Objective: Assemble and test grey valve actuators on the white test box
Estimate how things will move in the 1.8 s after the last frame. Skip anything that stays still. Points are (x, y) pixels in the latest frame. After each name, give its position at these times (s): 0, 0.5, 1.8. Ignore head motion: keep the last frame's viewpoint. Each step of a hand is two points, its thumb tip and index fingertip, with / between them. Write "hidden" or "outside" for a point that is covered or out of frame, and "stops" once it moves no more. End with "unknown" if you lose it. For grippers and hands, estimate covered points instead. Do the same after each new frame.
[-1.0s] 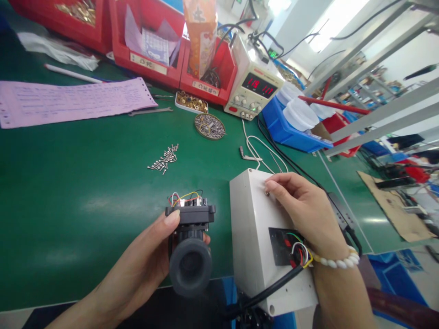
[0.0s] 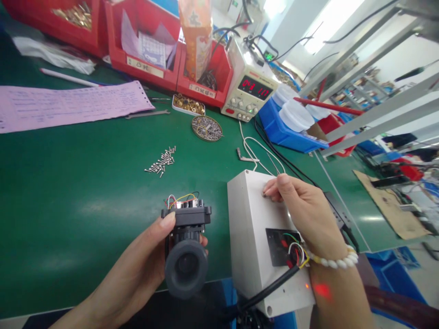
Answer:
right hand: (273, 172)/(264, 195) (261, 186)/(261, 188) (259, 184)/(260, 188)

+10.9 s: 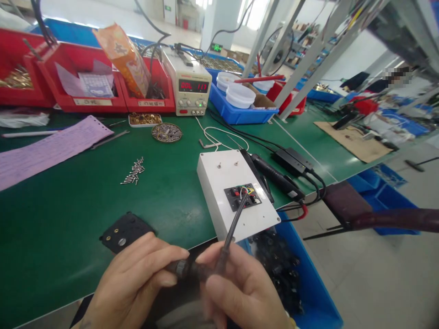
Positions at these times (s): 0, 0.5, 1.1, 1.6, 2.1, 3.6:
black actuator with exposed wires: (127, 233) (130, 230) (132, 226) (132, 226) (152, 226) (164, 263)
left hand: (170, 270)/(184, 256) (180, 275)/(181, 275) (190, 263)/(180, 278) (199, 264)/(187, 267) (164, 226)/(142, 203) (180, 279)/(162, 238)
right hand: (206, 276)/(199, 267) (200, 283)/(200, 273) (201, 272)/(202, 267) (205, 276)/(206, 276) (230, 145)/(229, 151) (143, 247)/(158, 230)

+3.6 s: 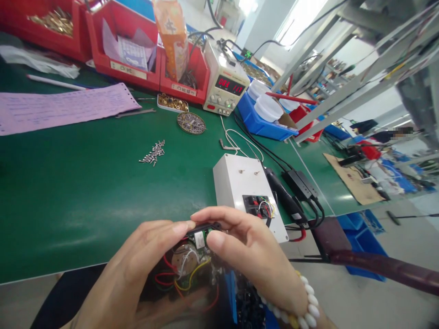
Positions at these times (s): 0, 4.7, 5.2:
black actuator with exposed wires: (192, 256) (196, 193) (196, 193)
grey plastic valve body: hidden outside (109, 115)

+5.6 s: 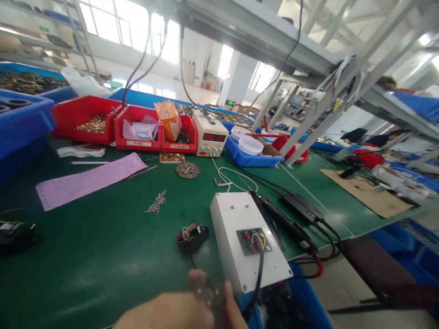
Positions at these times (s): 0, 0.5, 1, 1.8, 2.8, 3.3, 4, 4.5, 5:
black actuator with exposed wires: (192, 238) (194, 234) (169, 288) hidden (166, 279) (166, 270) (159, 251) (162, 244) (160, 244)
grey plastic valve body: (161, 250) (206, 318) (194, 324) outside outside (170, 314) (164, 294) (166, 268) (164, 268)

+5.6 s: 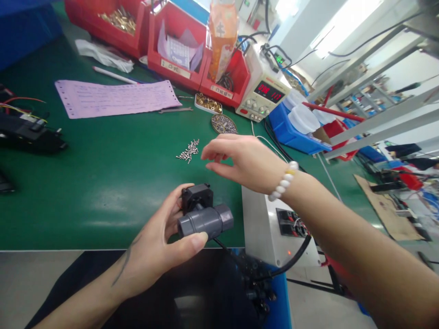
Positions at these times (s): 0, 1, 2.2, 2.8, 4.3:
black actuator with exposed wires: (197, 197) (192, 195) (193, 196) (188, 197) hidden
grey plastic valve body: (206, 222) (203, 220) (204, 220) (204, 220) (183, 191)
left hand: (209, 228)/(196, 188) (207, 225)/(198, 188) (205, 226)/(200, 186) (204, 226)/(197, 187) (168, 182)/(187, 177)
right hand: (209, 163)/(203, 161) (207, 192)/(205, 197) (175, 154)/(169, 156) (198, 198)/(196, 206) (223, 182)/(206, 183)

